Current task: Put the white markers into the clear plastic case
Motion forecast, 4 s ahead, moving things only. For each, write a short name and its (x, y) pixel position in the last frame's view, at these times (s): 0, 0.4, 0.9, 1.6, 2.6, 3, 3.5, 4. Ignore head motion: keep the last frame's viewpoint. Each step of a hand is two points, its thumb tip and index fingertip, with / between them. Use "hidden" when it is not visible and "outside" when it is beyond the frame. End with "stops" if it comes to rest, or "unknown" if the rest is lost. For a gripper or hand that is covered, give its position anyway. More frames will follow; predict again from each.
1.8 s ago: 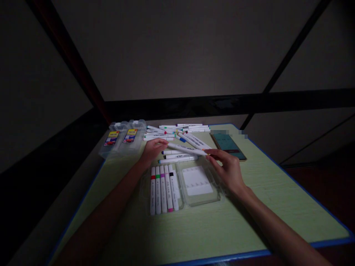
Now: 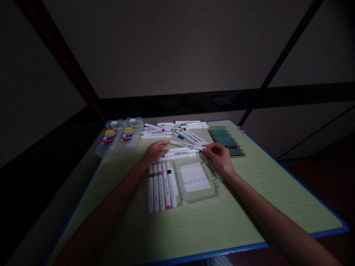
white marker with yellow ends: (186, 146) (187, 145) (184, 144) (181, 145) (180, 147) (181, 148) (181, 149) (182, 152)
left hand: (170, 151)/(169, 145) (171, 152)/(170, 143) (169, 150)/(168, 143) (166, 147)/(165, 144) (162, 148)/(164, 147) (164, 150)/(166, 147) (163, 151)/(167, 149) (165, 152)/(169, 152)
right hand: (203, 149)/(206, 149) (205, 148)/(204, 147) (203, 148)/(200, 147) (198, 151)/(196, 146) (196, 154)/(194, 147) (196, 154)/(194, 147) (197, 153)/(195, 148) (199, 152)/(197, 154)

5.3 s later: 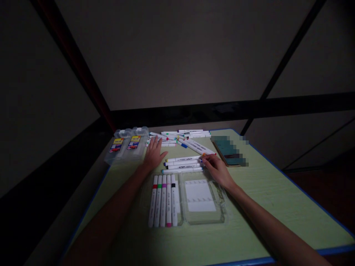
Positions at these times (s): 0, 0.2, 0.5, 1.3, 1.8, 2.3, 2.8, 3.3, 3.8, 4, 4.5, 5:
white marker with pale pink ends: (163, 145) (163, 145) (164, 145) (168, 148) (167, 149) (167, 151) (167, 152) (167, 150) (175, 151) (182, 154) (194, 157) (199, 173)
left hand: (167, 152)/(162, 139) (169, 147)/(162, 134) (171, 146)/(165, 135) (174, 151)/(170, 141) (159, 153)/(158, 143) (158, 155)/(160, 149) (160, 155)/(161, 154) (160, 153)/(161, 153) (169, 154)/(170, 155) (174, 157)/(176, 158) (185, 164)/(186, 164) (196, 168)/(196, 171)
right hand: (204, 159)/(202, 161) (204, 160)/(202, 161) (203, 160)/(201, 162) (202, 163)/(200, 163) (202, 162)/(200, 164) (203, 162)/(201, 164) (202, 163)/(201, 163) (203, 164)/(200, 163) (206, 160)/(204, 157) (208, 157)/(206, 151) (206, 159)/(206, 154) (205, 162)/(202, 165)

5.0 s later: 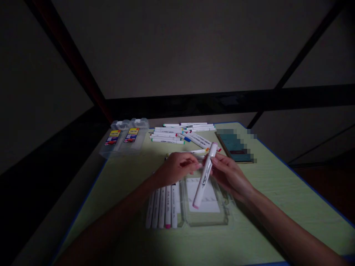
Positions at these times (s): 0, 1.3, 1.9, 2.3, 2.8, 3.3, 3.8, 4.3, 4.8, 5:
white marker with pale pink ends: (205, 175) (190, 172) (187, 173) (186, 178) (183, 191) (182, 197) (182, 201) stops
left hand: (199, 166)/(199, 168) (186, 147)/(181, 143) (181, 147)/(179, 143) (183, 151)/(180, 147) (182, 161)/(178, 159) (178, 164)/(178, 164) (178, 169)/(178, 170) (178, 172)/(179, 172) (179, 171)/(180, 171) (180, 169)/(180, 169)
right hand: (210, 160)/(206, 162) (196, 178)/(202, 192) (193, 210)/(199, 207) (191, 212)/(200, 213) (185, 226)/(198, 226) (184, 233)/(197, 228) (184, 243)/(196, 230) (185, 247)/(197, 231) (184, 247)/(196, 231) (184, 244)/(196, 229)

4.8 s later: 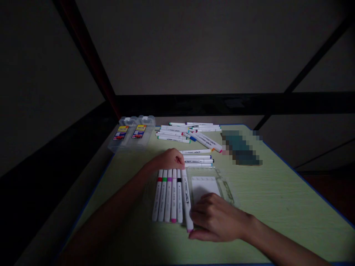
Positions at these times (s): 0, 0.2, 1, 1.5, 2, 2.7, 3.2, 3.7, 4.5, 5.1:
white marker with pale pink ends: (187, 199) (187, 196) (186, 195) (186, 195) (187, 195) (189, 185) (190, 173) (190, 160) (197, 146) (203, 146)
left hand: (184, 169)/(184, 168) (185, 166)/(185, 166) (184, 166)/(184, 166) (184, 165)/(184, 166) (184, 165)/(184, 167) (182, 156)/(183, 158) (181, 148)/(181, 149) (176, 139)/(176, 140) (175, 137)/(175, 138) (179, 142)/(180, 144)
right hand: (188, 241)/(200, 227) (188, 238)/(199, 225) (190, 237)/(186, 220) (190, 236)/(184, 219) (192, 233)/(189, 227) (197, 221)/(189, 214) (203, 204)/(196, 196) (204, 184)/(201, 177) (222, 154)/(222, 152) (228, 148)/(228, 151)

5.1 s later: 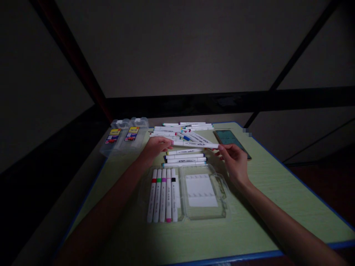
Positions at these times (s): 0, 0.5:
right hand: (219, 146)/(219, 148) (213, 151)/(214, 147)

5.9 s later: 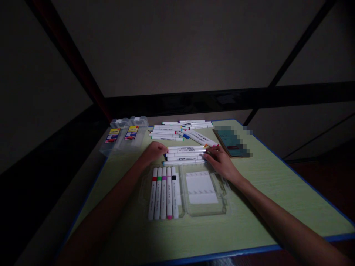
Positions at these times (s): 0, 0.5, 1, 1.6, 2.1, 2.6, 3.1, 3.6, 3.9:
white marker with green ends: (167, 137) (167, 137) (167, 137) (167, 138) (168, 142) (168, 142) (168, 142) (173, 135) (189, 135)
left hand: (167, 150)/(168, 154) (164, 149)/(164, 150) (160, 145)/(161, 146) (160, 146)/(162, 138) (161, 145)/(162, 143) (161, 145)/(163, 147) (162, 145)/(162, 145) (167, 143)/(166, 141) (184, 148)/(183, 149)
right hand: (204, 155)/(203, 155) (206, 154)/(208, 150) (207, 152)/(209, 159) (205, 157)/(205, 161) (204, 159)/(204, 161) (203, 160)/(202, 161) (203, 161)/(201, 162) (202, 161)/(201, 163) (202, 162)/(202, 166)

